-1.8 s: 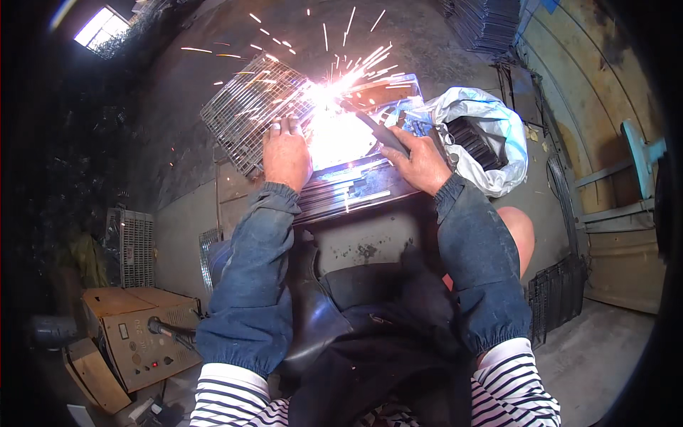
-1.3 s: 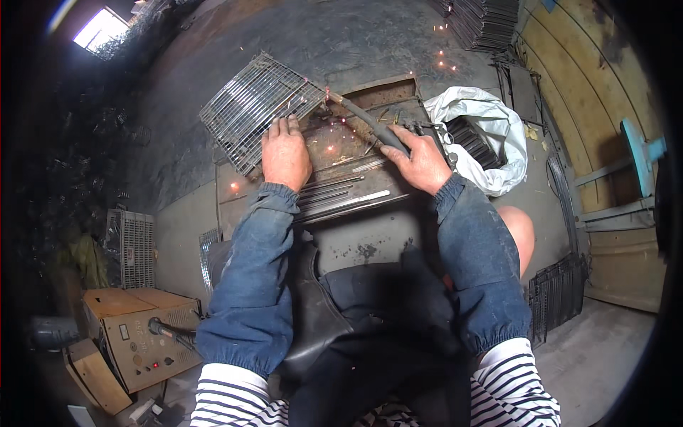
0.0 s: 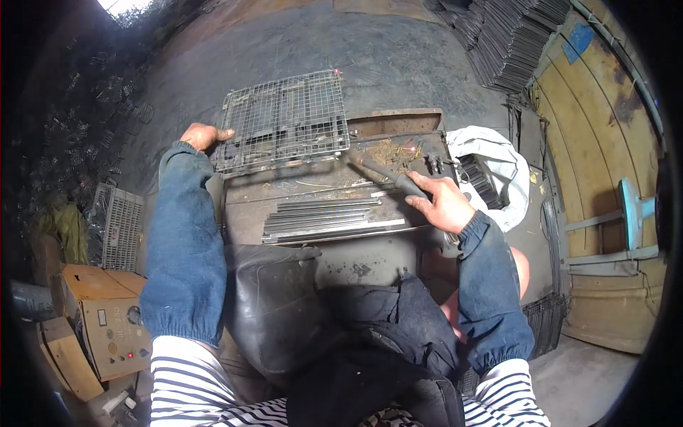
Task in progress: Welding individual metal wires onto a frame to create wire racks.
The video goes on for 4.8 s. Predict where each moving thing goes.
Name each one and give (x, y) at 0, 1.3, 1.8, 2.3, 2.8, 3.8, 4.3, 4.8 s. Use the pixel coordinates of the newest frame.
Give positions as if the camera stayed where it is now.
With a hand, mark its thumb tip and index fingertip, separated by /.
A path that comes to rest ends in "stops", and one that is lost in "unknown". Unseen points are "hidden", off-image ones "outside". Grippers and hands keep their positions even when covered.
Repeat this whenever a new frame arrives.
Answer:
welding torch: (403, 184) hidden (442, 194) (442, 194) (442, 194) hidden hidden hidden
wire mesh panel: (285, 121) (493, 210) (578, 213) (549, 329) hidden hidden hidden hidden
flat metal strip: hidden hidden hidden hidden hidden (284, 111) (333, 99) (304, 107)
left hand: (231, 132)/(222, 139) (406, 260)/(422, 263) (472, 281)/(475, 274) (258, 159)/(264, 160) (216, 148)/(201, 144) (234, 161)/(230, 167) (241, 156)/(237, 160) (239, 156)/(234, 163)
right hand: (412, 199)/(411, 173) (471, 210)/(520, 161) (541, 247)/(580, 223) (541, 340)/(555, 332) (520, 225)/(521, 197) (346, 143)/(336, 120) (351, 95)/(348, 90) (348, 211)/(334, 200)

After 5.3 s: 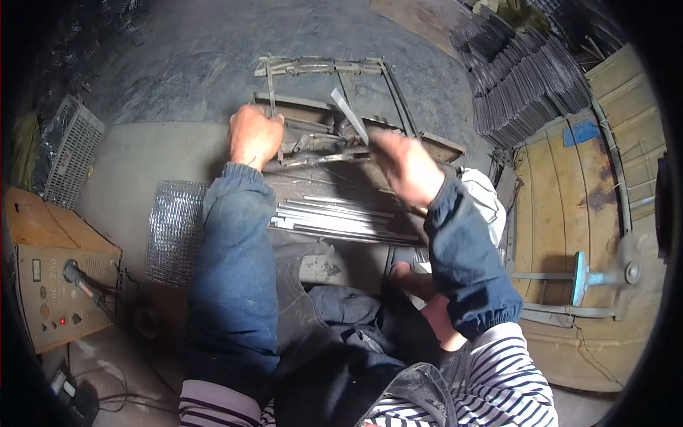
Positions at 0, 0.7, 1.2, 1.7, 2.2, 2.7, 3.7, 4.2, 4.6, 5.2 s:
flat metal strip: (352, 117) (381, 99) (377, 106) stops
flat metal strip: hidden hidden (339, 198) (340, 133) (346, 103) (352, 106) stops
flat metal strip: hidden hidden hidden hidden hidden hidden (335, 199) (342, 202) (358, 182) (316, 103)
right hand: (380, 157)/(373, 142) (373, 92)/(374, 84) (367, 211)/(359, 199) (373, 170)/(363, 150) (340, 100)/(345, 92) (342, 187)/(337, 179) (371, 216)/(362, 202) (368, 218)/(357, 196) (387, 193)/(368, 174) (306, 98)/(309, 82)

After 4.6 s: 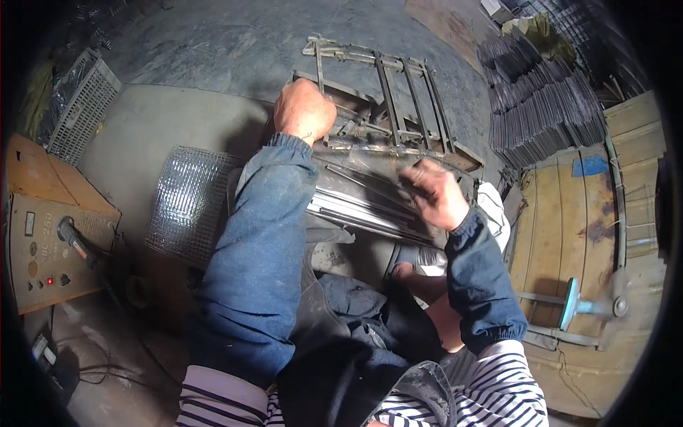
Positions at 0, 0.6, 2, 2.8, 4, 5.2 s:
welding torch: hidden hidden (475, 242) hidden hidden (492, 225)
wire mesh panel: hidden hidden hidden (160, 218) (389, 97) (398, 101)
flat metal strip: (390, 176) (357, 92) (355, 93) (355, 93) hidden hidden
left hand: (327, 100)/(312, 100) (334, 100)/(318, 99) (163, 230)/(165, 236) (138, 240)/(135, 243) (315, 80)/(307, 75) (394, 150)/(408, 129)
right hand: (416, 191)/(402, 170) (349, 85)/(352, 71) (481, 194)/(484, 177) (461, 218)/(462, 206) (429, 151)/(444, 123) (487, 252)/(496, 242)

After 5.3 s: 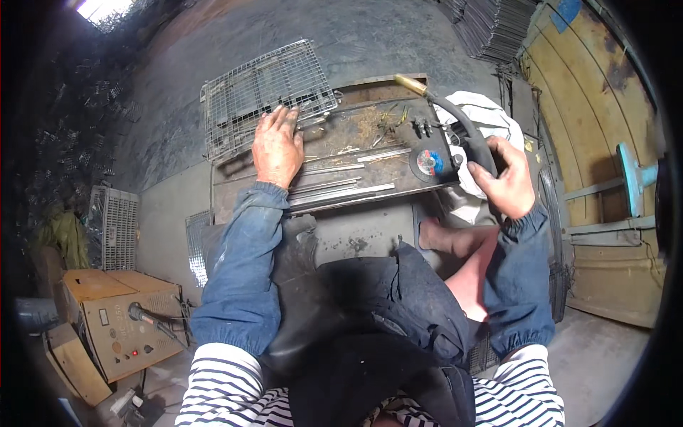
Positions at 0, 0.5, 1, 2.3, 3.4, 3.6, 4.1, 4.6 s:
welding torch: (461, 120) (397, 153) (391, 150) (364, 158) (349, 160) (345, 162) stops
left hand: (297, 134)/(294, 109) (293, 134)/(293, 110) (293, 134)/(293, 111) (296, 130)/(291, 96) (271, 140)/(267, 119) unknown
right hand: (469, 171)/(475, 142) (400, 175)/(405, 150) (393, 170)/(398, 148) (369, 181)/(374, 151) (357, 184)/(359, 157) (354, 184)/(356, 155) (351, 187)/(349, 164) (354, 185)/(354, 162)

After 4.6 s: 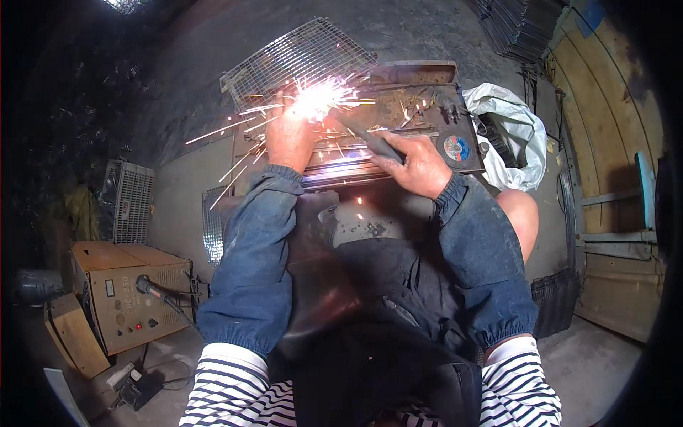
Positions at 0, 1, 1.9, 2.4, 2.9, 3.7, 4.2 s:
welding torch: (372, 141) (354, 154) (355, 154) (432, 108) (423, 119) (416, 114) (415, 115)
wire mesh panel: (298, 73) (296, 71) (296, 72) (306, 65) (317, 62) stops
metal welding jig frame: (299, 82) (296, 81) (297, 81) (307, 76) (318, 70) stops
left hand: (303, 121)/(295, 95) (282, 133)/(274, 116) (280, 137)/(275, 113) (337, 101)/(322, 85) (346, 96)/(350, 70) (356, 97)/(357, 78) (342, 90)/(338, 63)
right hand: (379, 161)/(380, 139) (359, 176)/(358, 153) (360, 177)/(360, 150) (441, 146)/(447, 121) (428, 143)/(435, 122) (415, 131)/(419, 118) (415, 135)/(421, 116)

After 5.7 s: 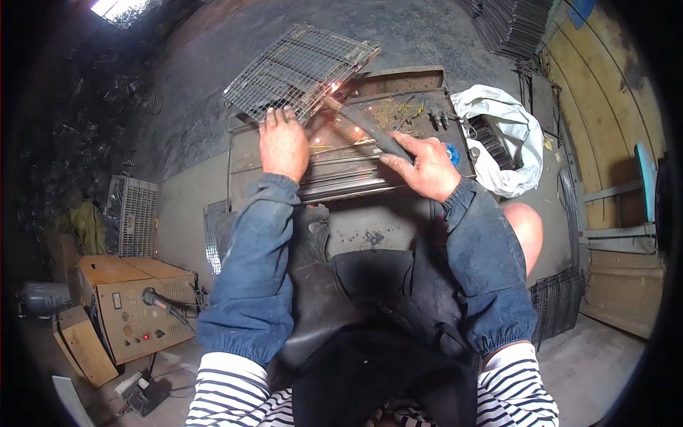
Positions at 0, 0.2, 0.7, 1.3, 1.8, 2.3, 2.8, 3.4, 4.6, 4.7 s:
welding torch: (379, 138) (368, 144) (365, 145) (380, 137) (405, 130) (401, 134) (402, 130) (388, 162) hidden hidden
wire mesh panel: (300, 75) (300, 77) (300, 77) (297, 78) (290, 80) (287, 80) (288, 79) (289, 90) (428, 133) (441, 141)
metal welding jig frame: (301, 82) (301, 84) (301, 85) (298, 86) (293, 89) (290, 88) (291, 87) (288, 97) (258, 104) (258, 104)
left hand: (292, 128)/(284, 107) (289, 129)/(282, 108) (292, 137)/(286, 124) (334, 134)/(312, 107) (321, 127)/(317, 97) (321, 128)/(314, 97) (327, 128)/(317, 97) (244, 96)/(221, 99) (337, 191)/(350, 195) (344, 195)/(357, 198)
right hand: (386, 160)/(389, 138) (376, 164)/(382, 143) (368, 163)/(370, 147) (387, 160)/(391, 137) (410, 153)/(418, 132) (402, 152)/(407, 133) (408, 150)/(414, 130) (401, 174)/(401, 151) (435, 78)/(471, 21) (453, 80)/(486, 28)

